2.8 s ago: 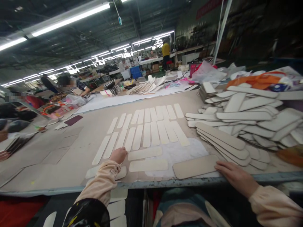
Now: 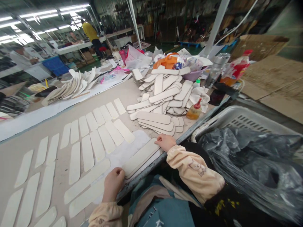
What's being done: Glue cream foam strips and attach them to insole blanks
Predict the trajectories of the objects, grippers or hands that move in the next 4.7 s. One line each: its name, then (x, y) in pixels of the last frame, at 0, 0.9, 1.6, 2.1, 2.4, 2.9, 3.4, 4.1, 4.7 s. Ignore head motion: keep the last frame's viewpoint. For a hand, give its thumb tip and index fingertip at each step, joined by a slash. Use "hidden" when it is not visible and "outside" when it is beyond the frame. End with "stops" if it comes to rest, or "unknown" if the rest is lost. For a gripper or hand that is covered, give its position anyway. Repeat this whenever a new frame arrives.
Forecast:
left hand: (122, 171)/(124, 173) (129, 178)/(131, 175) (130, 178)/(131, 175) (130, 178)/(131, 175) (130, 178)/(131, 175) (130, 178)/(131, 175) (130, 179)/(131, 175) (128, 182)/(131, 174) (137, 171)/(133, 162)
right hand: (156, 142)/(159, 141) (156, 142)/(159, 141) (157, 142)/(158, 141) (157, 142)/(158, 141) (157, 142)/(158, 141) (157, 142)/(158, 140) (142, 161)/(141, 147) (149, 156)/(150, 142) (149, 156)/(150, 142)

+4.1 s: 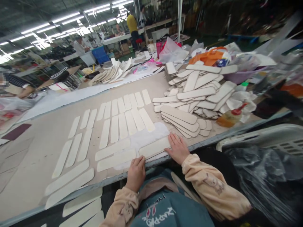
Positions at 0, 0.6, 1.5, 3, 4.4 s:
beige insole blank: (179, 114) (179, 114) (179, 114) (179, 114) (177, 148)
left hand: (143, 163)/(147, 158) (152, 157)/(149, 148) (146, 164)/(148, 156) unknown
right hand: (166, 148)/(168, 136) (165, 148)/(169, 136) (165, 149)/(168, 136) (175, 136)/(176, 137) (189, 137)/(187, 136)

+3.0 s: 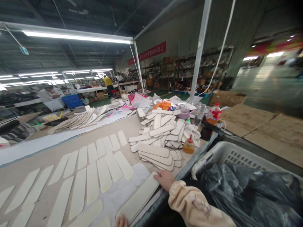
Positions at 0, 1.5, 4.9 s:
cream foam strip: (139, 198) hidden (167, 125)
cream foam strip: (23, 217) (23, 217) (131, 223)
beige insole blank: (153, 150) (160, 192) (151, 185)
right hand: (156, 177)/(157, 177) (167, 173)/(166, 173) (158, 189)/(158, 193)

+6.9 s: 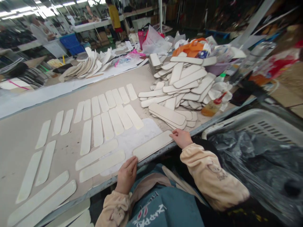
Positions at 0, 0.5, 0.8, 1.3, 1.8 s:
right hand: (170, 135)/(172, 134) (171, 135)/(172, 134) (171, 135)/(172, 134) (171, 135)/(172, 134) (139, 170)/(139, 150)

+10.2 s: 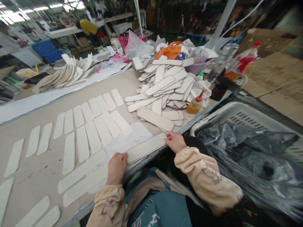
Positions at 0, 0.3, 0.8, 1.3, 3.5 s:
left hand: (126, 155)/(127, 155) (124, 155)/(124, 154) (129, 168)/(131, 163) (130, 167)/(131, 163) (137, 164)/(133, 153)
right hand: (166, 139)/(167, 137) (166, 139)/(166, 135) (166, 139)/(167, 136) (166, 139)/(167, 136) (151, 153)/(154, 139)

